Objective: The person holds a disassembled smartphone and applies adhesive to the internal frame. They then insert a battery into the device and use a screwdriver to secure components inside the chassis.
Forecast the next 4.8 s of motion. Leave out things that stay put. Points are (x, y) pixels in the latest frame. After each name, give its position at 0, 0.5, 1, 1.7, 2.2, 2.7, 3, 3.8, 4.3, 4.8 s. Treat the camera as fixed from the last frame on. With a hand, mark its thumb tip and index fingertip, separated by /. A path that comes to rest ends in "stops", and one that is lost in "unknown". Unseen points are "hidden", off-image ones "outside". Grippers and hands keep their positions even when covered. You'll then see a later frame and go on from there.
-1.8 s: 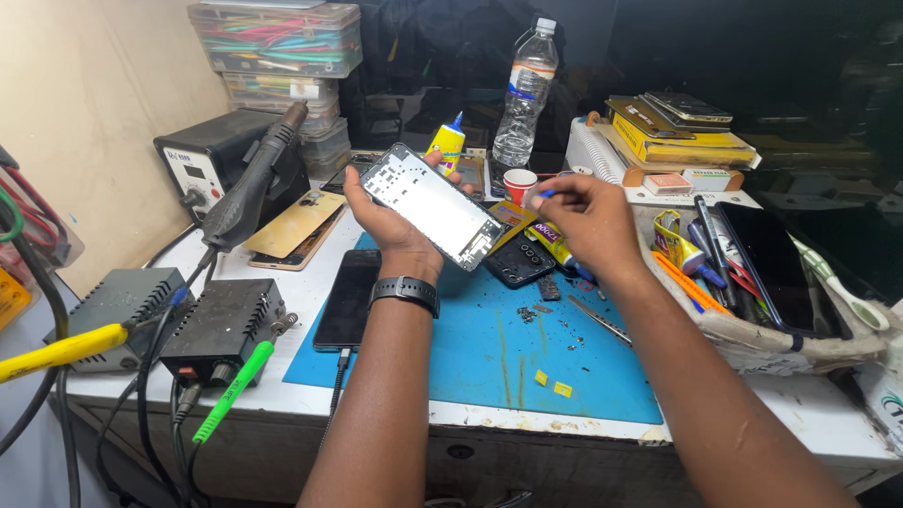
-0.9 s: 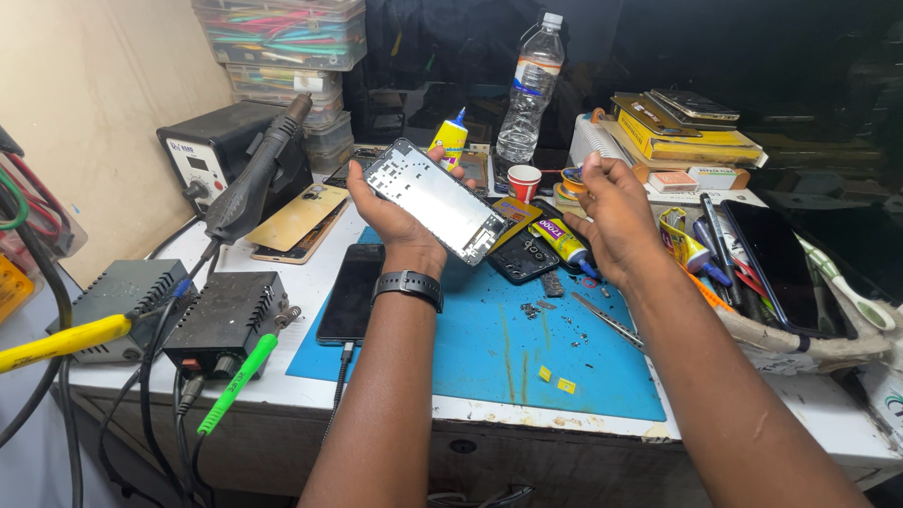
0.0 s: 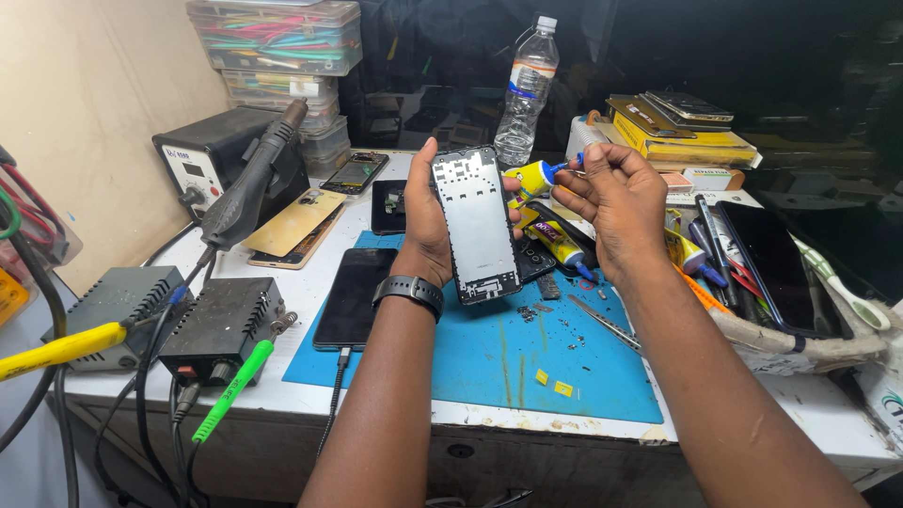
disassembled smartphone chassis: (474, 223) (475, 226) (476, 225) (472, 227) (468, 221) (473, 223) (450, 212) (410, 214) (390, 214) (394, 214)
yellow glue tube: (529, 179) (529, 181) (530, 181) (524, 189) (517, 187) (524, 182) (561, 171) (570, 312) stops
small blue glue cap: (577, 159) (576, 164) (575, 165) (559, 183) (560, 181) (561, 179) (591, 145) (537, 281) stops
left hand: (427, 141)/(502, 166) (426, 141)/(504, 171) (426, 143)/(502, 171) (432, 140)/(505, 174) (419, 136)/(505, 172) (421, 143)/(504, 172) (376, 154)/(452, 158) (326, 191)/(399, 178) (295, 206)/(366, 177) (302, 202)/(369, 180)
right hand: (592, 149)/(587, 154) (588, 150)/(584, 156) (587, 155)/(584, 158) (575, 151)/(561, 191) (537, 179)/(541, 183) (523, 188)/(540, 167) (565, 169)/(599, 128) (550, 229)/(566, 213) (459, 266)/(482, 236) (471, 264)/(480, 241)

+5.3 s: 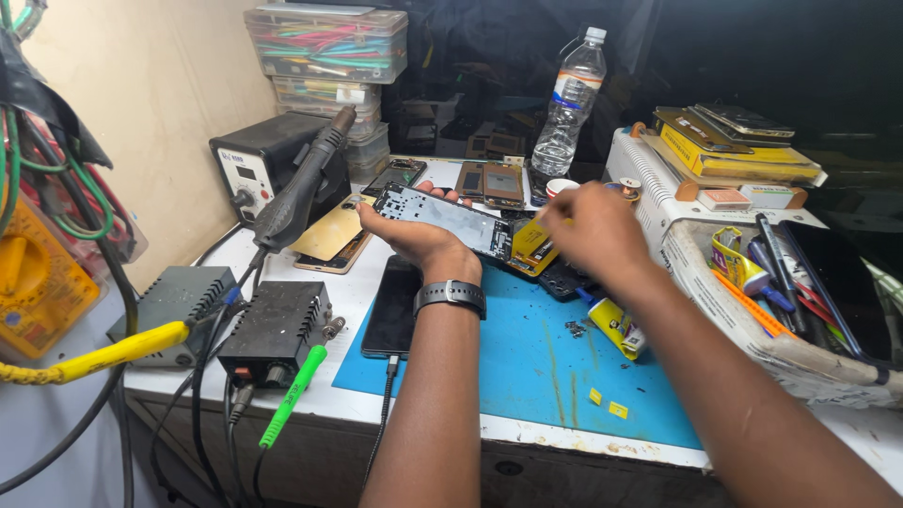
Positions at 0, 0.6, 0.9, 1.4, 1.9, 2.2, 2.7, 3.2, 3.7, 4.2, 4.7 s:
disassembled smartphone chassis: (443, 222) (473, 238) (481, 238) (480, 235) (505, 234) (490, 230) (455, 220) (439, 216) (442, 209) stops
phone display panel with yellow back: (535, 244) (540, 240) (543, 236) (548, 199) (595, 175) (628, 140) (549, 189) (541, 217) (531, 221) (543, 213) (540, 217)
left hand: (357, 212)/(419, 191) (403, 184)/(466, 187) (411, 183)/(474, 187) (408, 181)/(471, 185) (443, 179)/(521, 181) (425, 166)/(498, 184) (382, 186)/(443, 180) (356, 192)/(410, 175) (363, 184)/(419, 169) stops
right hand: (547, 220)/(552, 213) (566, 223)/(577, 224) (566, 227)/(580, 226) (567, 175)/(584, 165) (638, 152)/(568, 150) (621, 159)/(631, 132) (543, 256)/(559, 178) (542, 274)/(547, 198) (541, 281)/(540, 206) (544, 273)/(550, 198) (543, 278)/(546, 206)

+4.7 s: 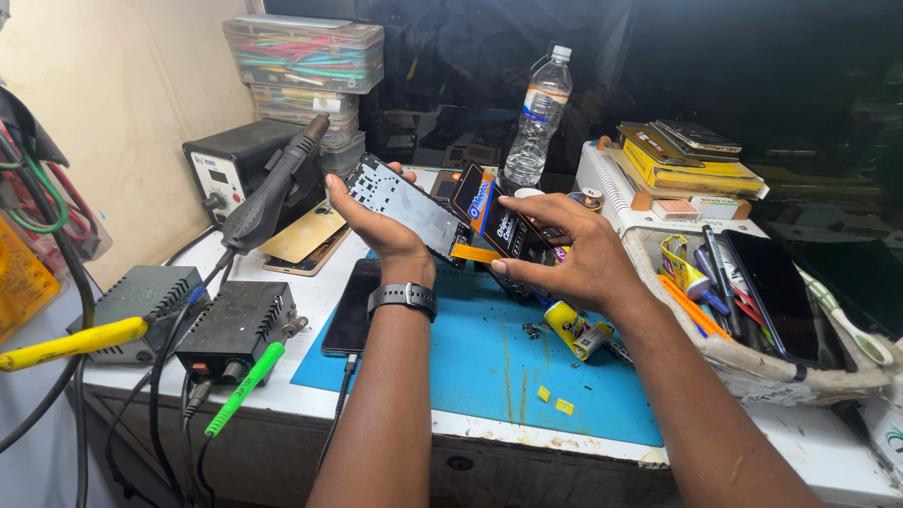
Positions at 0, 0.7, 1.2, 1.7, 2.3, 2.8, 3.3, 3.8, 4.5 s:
disassembled smartphone chassis: (406, 207) (426, 208) (458, 223) (464, 223) (497, 235) (500, 238) (501, 237) (503, 239) (508, 243)
phone display panel with yellow back: (497, 216) (495, 216) (498, 213) (508, 206) (510, 211) (510, 215) (511, 216) (507, 217) (513, 239)
left hand: (324, 184)/(381, 166) (349, 171)/(421, 167) (389, 168)/(466, 160) (395, 165)/(458, 176) (452, 161)/(487, 185) (461, 166)/(491, 190) (459, 165)/(490, 196) (461, 165)/(494, 196) (472, 167)/(501, 205)
right hand: (497, 274)/(502, 206) (498, 275)/(503, 202) (496, 265)/(506, 196) (506, 244)/(516, 196) (510, 241)/(519, 200) (514, 236)/(514, 207) (514, 233)/(515, 210) (511, 236)/(514, 212) (508, 244)/(508, 216)

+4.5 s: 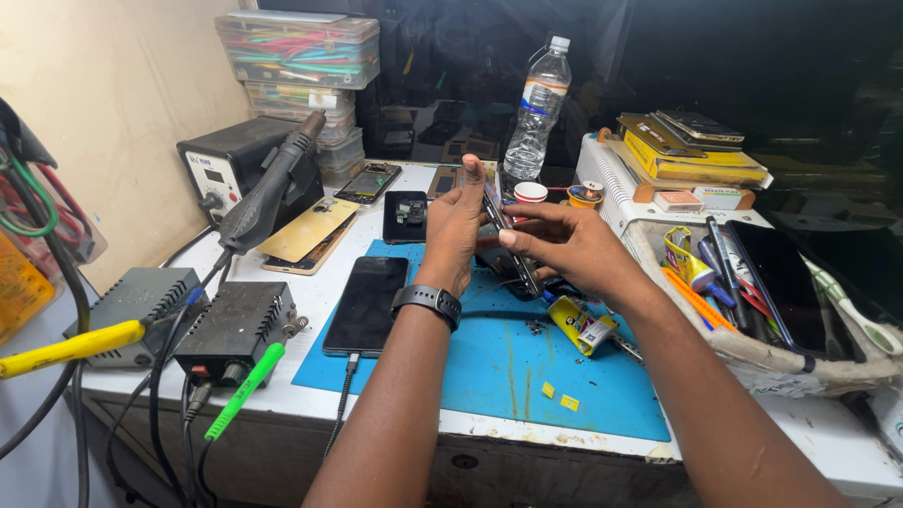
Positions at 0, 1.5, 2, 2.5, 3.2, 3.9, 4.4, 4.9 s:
disassembled smartphone chassis: (508, 240) (472, 221) (470, 221) (480, 221) (501, 211) (513, 221) stops
phone display panel with yellow back: (512, 236) (473, 211) (470, 211) (480, 213) hidden hidden hidden hidden
left hand: (470, 163)/(500, 201) (372, 179)/(453, 190) (378, 178)/(454, 193) (400, 166)/(459, 197) (493, 183)/(458, 177) (513, 192)/(488, 172) stops
right hand: (507, 241)/(507, 212) (499, 254)/(502, 205) (518, 243)/(507, 206) (491, 264)/(501, 211) (521, 236)/(523, 219) (529, 221)/(529, 208) (528, 223)/(530, 208) (539, 209)/(529, 211)

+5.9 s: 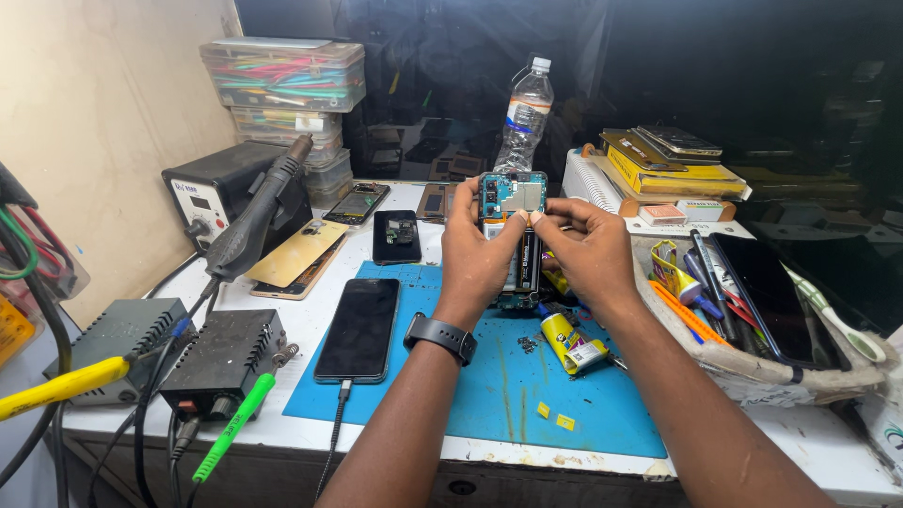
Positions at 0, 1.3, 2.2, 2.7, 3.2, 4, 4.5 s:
disassembled smartphone chassis: (514, 241) (491, 232) (501, 196) (523, 252) stops
left hand: (523, 212)/(503, 179) (484, 203)/(466, 186) (439, 185)/(460, 190) (514, 204)/(507, 191) (509, 200)/(503, 192) (510, 202)/(501, 193) (517, 225)/(513, 213)
right hand: (536, 219)/(536, 209) (528, 216)/(522, 204) (535, 222)/(567, 191) (542, 213)/(552, 182) (528, 220)/(540, 184) (527, 223)/(540, 188) (540, 213)/(564, 183)

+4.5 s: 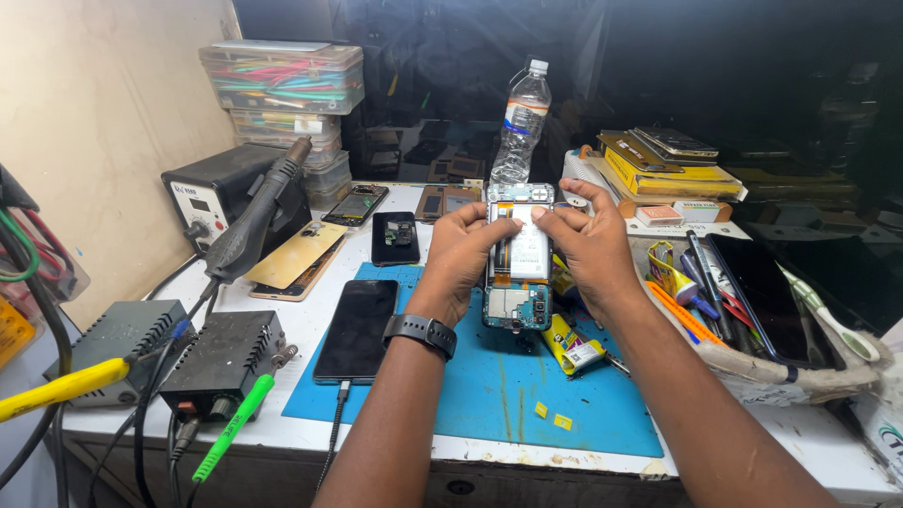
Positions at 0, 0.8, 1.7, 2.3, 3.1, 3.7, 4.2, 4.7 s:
disassembled smartphone chassis: (519, 255) (532, 214) (539, 207) (539, 206) (529, 201) (517, 216) (508, 223) (510, 234)
left hand: (515, 225)/(512, 213) (516, 227)/(510, 215) (533, 231)/(518, 223) (535, 234)/(517, 226) (526, 218)/(513, 214) (502, 197)/(498, 188) (496, 198)/(492, 198) (497, 196)/(512, 210)
right hand: (538, 213)/(562, 183) (568, 201)/(590, 175) (556, 199)/(589, 173) (554, 201)/(586, 179) (558, 193)/(556, 173) (538, 211)/(544, 187) (528, 220)/(531, 192) (533, 221)/(539, 200)

